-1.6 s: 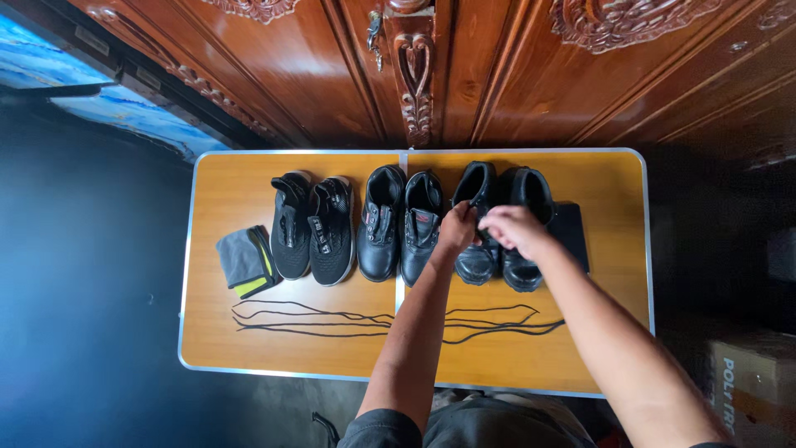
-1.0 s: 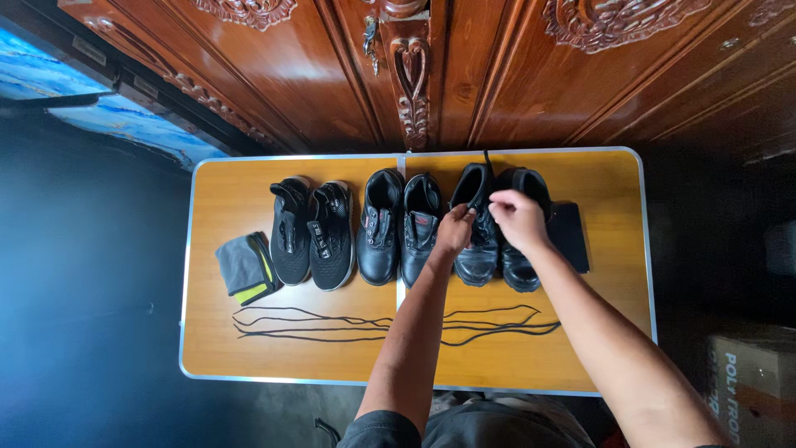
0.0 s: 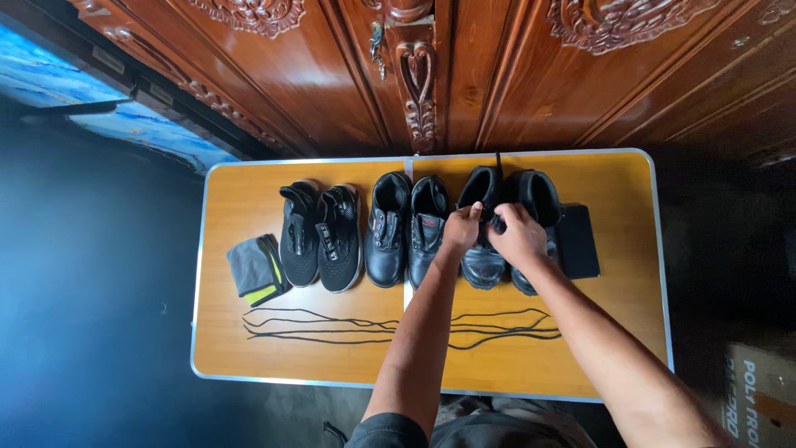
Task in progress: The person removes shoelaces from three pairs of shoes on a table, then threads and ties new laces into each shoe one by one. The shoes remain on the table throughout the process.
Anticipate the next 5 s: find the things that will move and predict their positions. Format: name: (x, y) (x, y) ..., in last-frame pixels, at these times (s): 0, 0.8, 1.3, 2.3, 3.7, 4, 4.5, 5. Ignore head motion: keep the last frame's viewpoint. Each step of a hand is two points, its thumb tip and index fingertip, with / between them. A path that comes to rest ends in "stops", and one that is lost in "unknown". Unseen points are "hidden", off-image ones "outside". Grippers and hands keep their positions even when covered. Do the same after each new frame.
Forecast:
black shoelace: (495, 223) (492, 272) (515, 178) (497, 216) (530, 218) (547, 218) (497, 222) (489, 226)
left hand: (479, 202)/(484, 214) (478, 203)/(480, 215) (478, 205)/(481, 218) (483, 203)/(484, 220) (477, 206)/(478, 221) (483, 209)/(478, 223) (485, 228)/(479, 217) (488, 234)/(484, 223)
right hand: (489, 225)/(497, 213) (489, 303)/(502, 296) (510, 190)/(516, 161) (495, 215)/(498, 215) (566, 194)/(567, 225) (541, 212)/(548, 231) (516, 225)/(516, 199) (514, 218)/(497, 202)

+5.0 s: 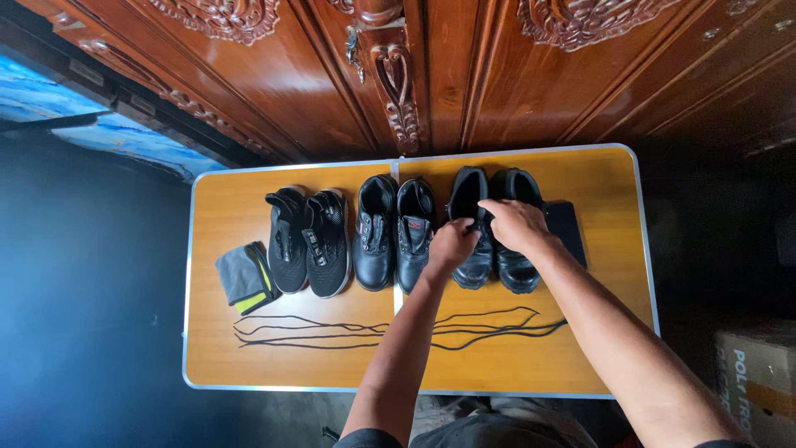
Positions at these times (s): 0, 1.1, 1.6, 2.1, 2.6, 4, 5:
black shoelace: (475, 225) (471, 247) (480, 248) (462, 267) (500, 196) (478, 242) (483, 259)
left hand: (475, 233)/(470, 223) (456, 246)/(465, 244) (475, 253)/(474, 252) (453, 277)/(458, 265) (457, 268)/(460, 259) (472, 291)/(473, 254) (470, 290)/(473, 253)
right hand: (499, 217)/(482, 202) (477, 244)/(475, 243) (485, 254)/(479, 252) (468, 265)/(468, 267) (505, 193)/(502, 184) (474, 251)/(480, 248) (492, 255)/(483, 261)

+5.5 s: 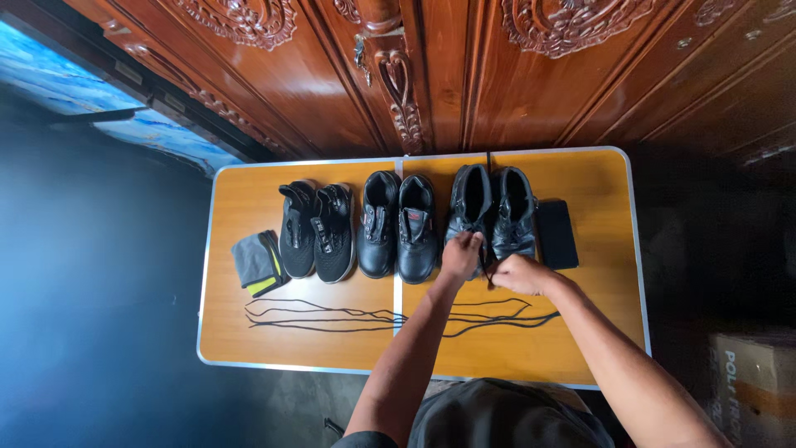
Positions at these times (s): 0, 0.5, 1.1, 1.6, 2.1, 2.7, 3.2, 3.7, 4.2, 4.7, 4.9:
black shoelace: (488, 270) (490, 254) (494, 239) (467, 244) (433, 229) (415, 247) (434, 237) (464, 241) (477, 257) (468, 231) (469, 235)
left hand: (480, 232)/(478, 239) (511, 290)/(508, 290) (478, 230)/(473, 220) (480, 279)/(463, 281) (419, 260)/(416, 254) (478, 297)/(476, 257) (474, 297)/(478, 257) (470, 292)/(480, 257) (468, 287)/(480, 255) stops
right hand: (494, 278)/(493, 282) (489, 242)/(485, 232) (519, 246)/(516, 239) (511, 250)/(508, 243) (477, 238)/(475, 222) (476, 229)/(476, 224) (470, 244)/(481, 238) (482, 247)/(481, 252) (482, 278)/(486, 284) (471, 231)/(481, 224) (469, 231)/(481, 231)

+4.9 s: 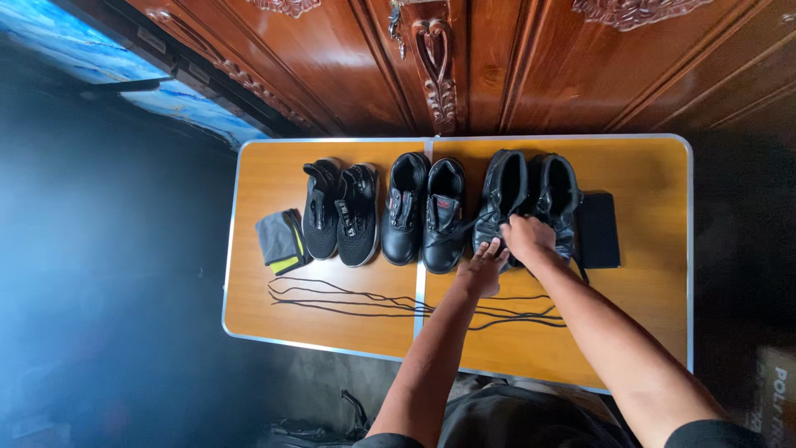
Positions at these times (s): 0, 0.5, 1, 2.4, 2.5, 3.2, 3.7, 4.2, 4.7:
black shoelace: (500, 230) (526, 264) (517, 280) (517, 270) (515, 271) (501, 261) (497, 263) (502, 276) (494, 273)
left hand: (491, 279)/(507, 249) (491, 279)/(508, 250) (490, 282)/(508, 251) (511, 225)/(507, 219) (513, 224)/(507, 219) (484, 268)/(489, 253) (500, 249)/(495, 246) (499, 308)/(497, 307) (499, 250)/(499, 257)
right hand: (501, 226)/(513, 226) (534, 298)/(540, 301) (511, 260)/(530, 260) (550, 222)/(530, 198) (548, 221)/(530, 197) (515, 253)/(502, 235) (503, 298)/(481, 277) (505, 247)/(500, 250) (483, 299)/(484, 300)

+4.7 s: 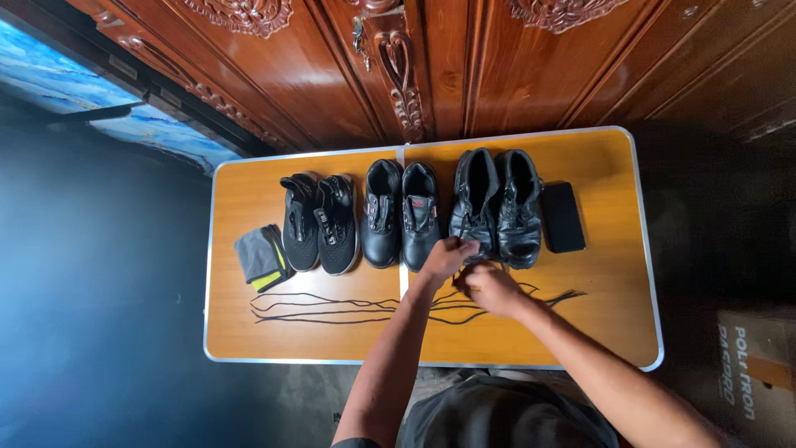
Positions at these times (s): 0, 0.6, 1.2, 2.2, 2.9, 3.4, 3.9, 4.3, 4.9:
black shoelace: (470, 263) (484, 263) (485, 255) (488, 258) (489, 259) (489, 263) (483, 256) (488, 267) (500, 271)
left hand: (472, 241)/(474, 247) (452, 238)/(413, 214) (481, 282)/(477, 248) (476, 288)/(477, 249) (473, 284)/(477, 246) (473, 286)/(478, 247) (472, 286)/(476, 249) (475, 240)/(471, 246) (511, 300)/(509, 297)
right hand: (462, 288)/(463, 289) (487, 238)/(484, 221) (483, 231)/(484, 228) (479, 231)/(490, 232) (486, 243)/(480, 241) (486, 248)/(484, 250) (486, 268)/(486, 261) (497, 295)/(501, 296) (492, 252)/(492, 261)

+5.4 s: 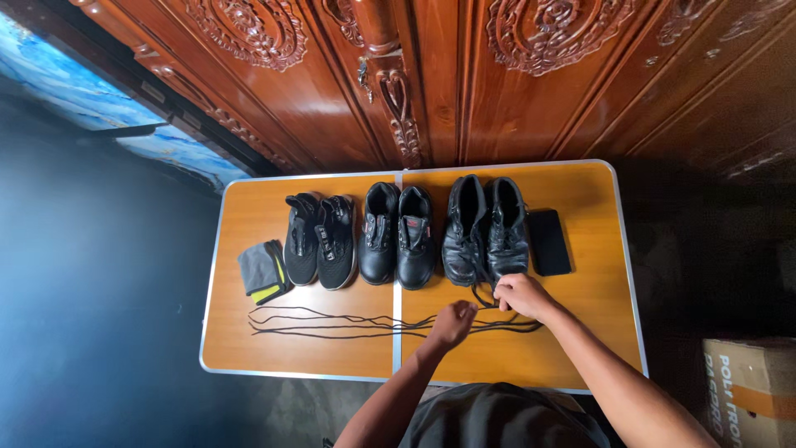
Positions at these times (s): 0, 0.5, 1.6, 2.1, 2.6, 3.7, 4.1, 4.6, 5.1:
left hand: (476, 305)/(474, 308) (473, 266)/(449, 238) (461, 261)/(446, 232) (459, 252)/(447, 232) (450, 232)/(448, 235) (456, 245)/(454, 235) (460, 244)/(455, 238) (460, 245)/(460, 237) (460, 245)/(460, 244)
right hand: (498, 290)/(498, 298) (513, 271)/(511, 275) (479, 279)/(478, 283) (481, 273)/(481, 274) (483, 275)/(485, 276) (487, 270)/(483, 278) (490, 274)/(491, 287) (487, 284)/(489, 274) (479, 278)/(479, 264)

